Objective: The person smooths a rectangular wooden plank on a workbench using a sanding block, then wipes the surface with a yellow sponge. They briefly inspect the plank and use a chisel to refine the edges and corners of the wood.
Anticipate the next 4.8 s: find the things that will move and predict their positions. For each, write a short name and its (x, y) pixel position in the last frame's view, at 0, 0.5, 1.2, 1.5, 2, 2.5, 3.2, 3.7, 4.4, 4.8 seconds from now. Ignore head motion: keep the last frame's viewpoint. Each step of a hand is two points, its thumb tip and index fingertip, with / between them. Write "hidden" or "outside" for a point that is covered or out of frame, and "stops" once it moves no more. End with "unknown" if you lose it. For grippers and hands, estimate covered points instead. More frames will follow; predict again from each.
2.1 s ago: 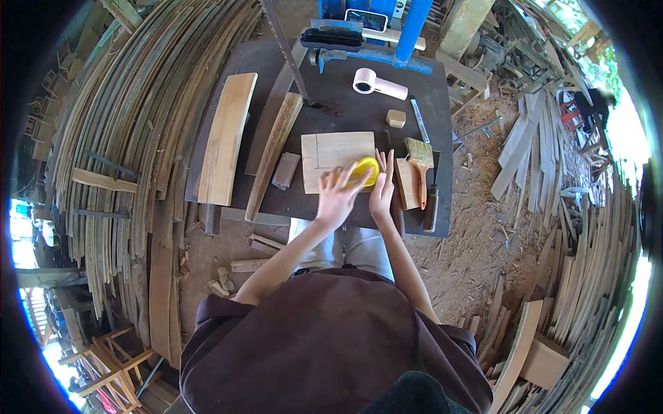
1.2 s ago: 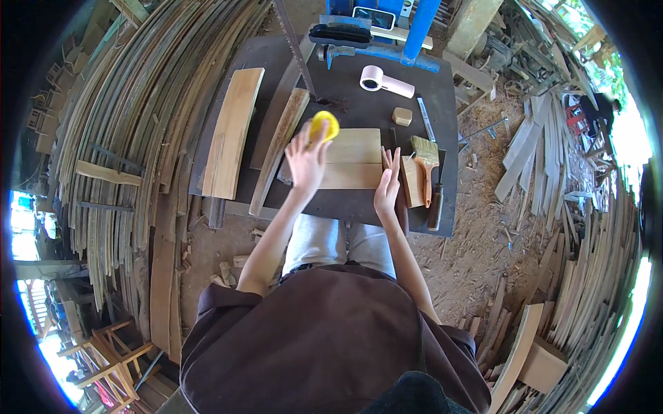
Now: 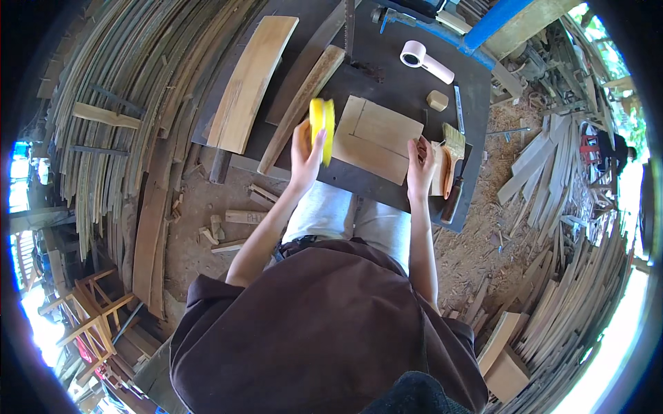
yellow scrub brush: (322, 129) (331, 130) (347, 123) (347, 120) (308, 105) (368, 74) stops
rectangular wooden plank with pencil lines: (376, 139) (373, 155) (379, 153) (382, 147) (380, 149) (380, 149) (418, 169) (475, 218) (370, 138) (372, 137)
left hand: (322, 132)/(317, 122) (318, 126)/(325, 121) (334, 128)/(335, 119) (333, 122)/(338, 114) (311, 111)/(298, 98) (336, 125)/(328, 108) (381, 190)/(371, 158) (437, 239)/(443, 212) (337, 148)/(329, 129) (360, 177)/(366, 143)
right hand: (409, 142)/(415, 138) (404, 153)/(408, 146) (410, 148)/(415, 147) (412, 138)/(416, 139) (427, 169)/(433, 159) (444, 163)/(447, 156) (441, 183)/(447, 171) (490, 246)/(501, 232) (403, 139)/(404, 133) (407, 173)/(407, 166)

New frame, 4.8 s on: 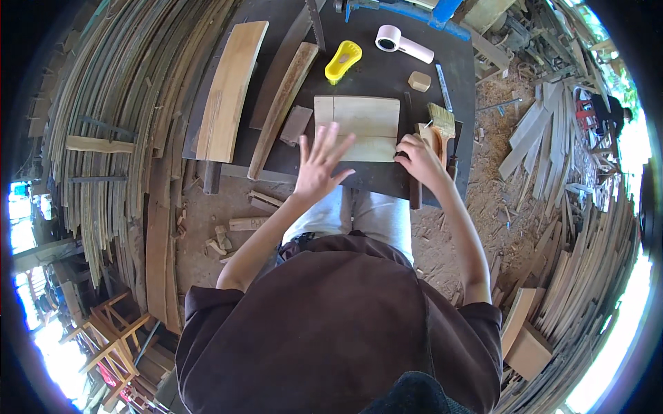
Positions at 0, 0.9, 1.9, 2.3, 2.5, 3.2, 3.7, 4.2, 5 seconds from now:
chisel with wooden handle and metal collar: (453, 168) (453, 168) (453, 168) (453, 168) (453, 168) (453, 168) (453, 168) (452, 173) (398, 193)
left hand: (351, 170)/(351, 136) (346, 173)/(346, 157) (318, 144)/(317, 141) (321, 134)/(320, 129) (322, 135)/(321, 131) (329, 135)/(327, 133) stops
right hand: (399, 160)/(398, 153) (389, 164)/(391, 158) (369, 179)/(362, 176) (368, 180)/(361, 178) (369, 181)/(361, 177) (386, 184)/(387, 179) (401, 189)/(416, 186) (463, 161)/(451, 151) (407, 209)/(416, 208)

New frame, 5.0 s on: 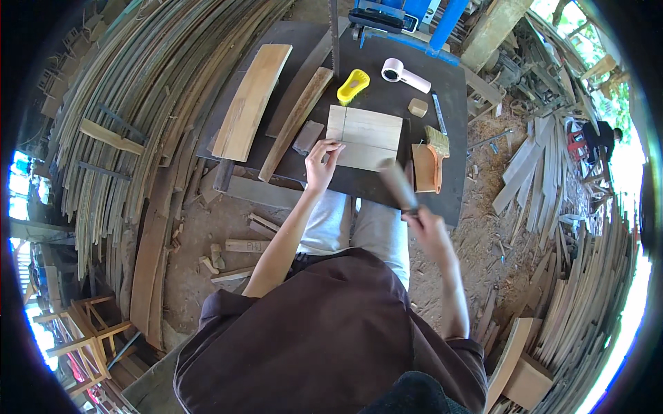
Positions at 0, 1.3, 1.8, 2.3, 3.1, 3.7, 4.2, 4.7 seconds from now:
chisel with wooden handle and metal collar: (401, 190) (383, 183) (383, 184) (374, 183) (364, 176) (380, 173) stops
right hand: (408, 216)/(416, 216) (379, 208)/(377, 212) (380, 209)/(378, 211) (375, 207)/(376, 210) (372, 203)/(373, 201) (380, 199)/(381, 198) stops

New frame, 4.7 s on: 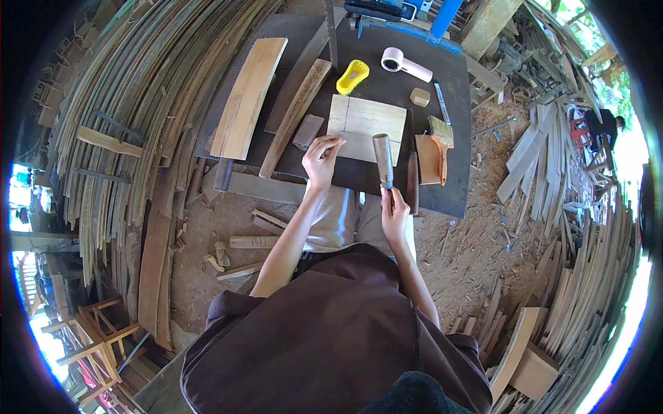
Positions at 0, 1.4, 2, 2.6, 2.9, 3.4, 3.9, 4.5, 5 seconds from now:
chisel with wooden handle and metal collar: (383, 167) (355, 166) (381, 164) (376, 164) (375, 164) (373, 165) (354, 166) (383, 164) (383, 164)
right hand: (384, 191)/(384, 190) (365, 192)/(366, 189) (380, 189)/(381, 187) (377, 191)/(378, 186) (377, 191)/(379, 187) (375, 191)/(377, 188) (363, 191)/(365, 188) (380, 188)/(379, 186) (380, 189)/(380, 188)

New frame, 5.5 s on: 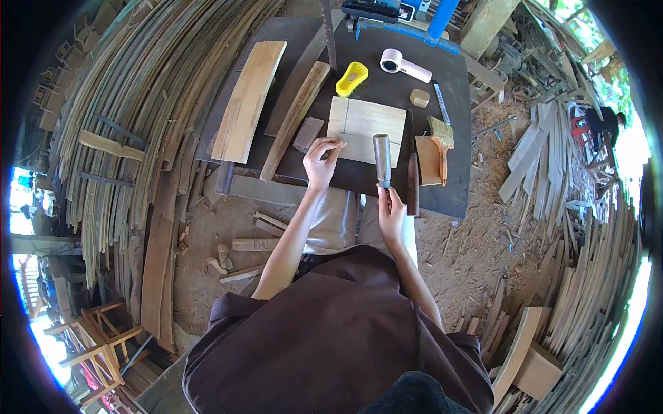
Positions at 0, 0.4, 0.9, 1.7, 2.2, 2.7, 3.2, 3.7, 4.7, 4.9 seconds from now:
chisel with wooden handle and metal collar: (382, 166) (360, 171) (379, 167) (387, 166) (372, 166) (375, 164) (387, 164) (387, 164) (353, 170) (365, 167)
right hand: (381, 191)/(380, 189) (367, 196)/(368, 193) (379, 191)/(379, 189) (383, 190)/(380, 186) (375, 192)/(375, 190) (377, 189)/(377, 187) (384, 189)/(382, 189) (383, 188)/(381, 189) (362, 193)/(363, 189) (369, 193)/(370, 190)

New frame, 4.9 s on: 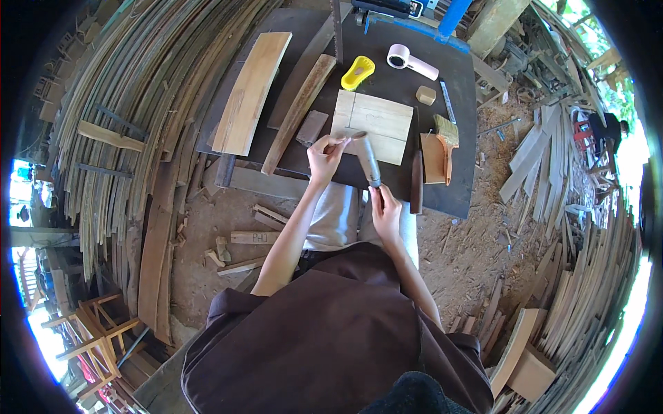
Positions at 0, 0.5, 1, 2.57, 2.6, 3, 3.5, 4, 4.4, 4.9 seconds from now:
chisel with wooden handle and metal collar: (369, 164) (393, 162) (391, 163) (386, 162) (384, 163) (358, 166) (392, 162) (381, 164) (363, 166) (389, 161)
left hand: (342, 143)/(340, 145) (348, 141)/(344, 141) (346, 142)/(343, 142) (347, 142)/(345, 141) (347, 141)/(345, 141) (344, 142)/(345, 140) (345, 143)/(345, 142) (346, 142)/(344, 143) (343, 142)/(341, 143) (334, 133)/(335, 129)
right hand: (372, 190)/(373, 187) (389, 186)/(385, 184) (387, 187)/(384, 184) (384, 187)/(384, 188) (383, 188)/(383, 188) (365, 193)/(367, 190) (386, 186)/(381, 185) (379, 188)/(378, 190) (368, 190)/(369, 188) (385, 184)/(379, 184)

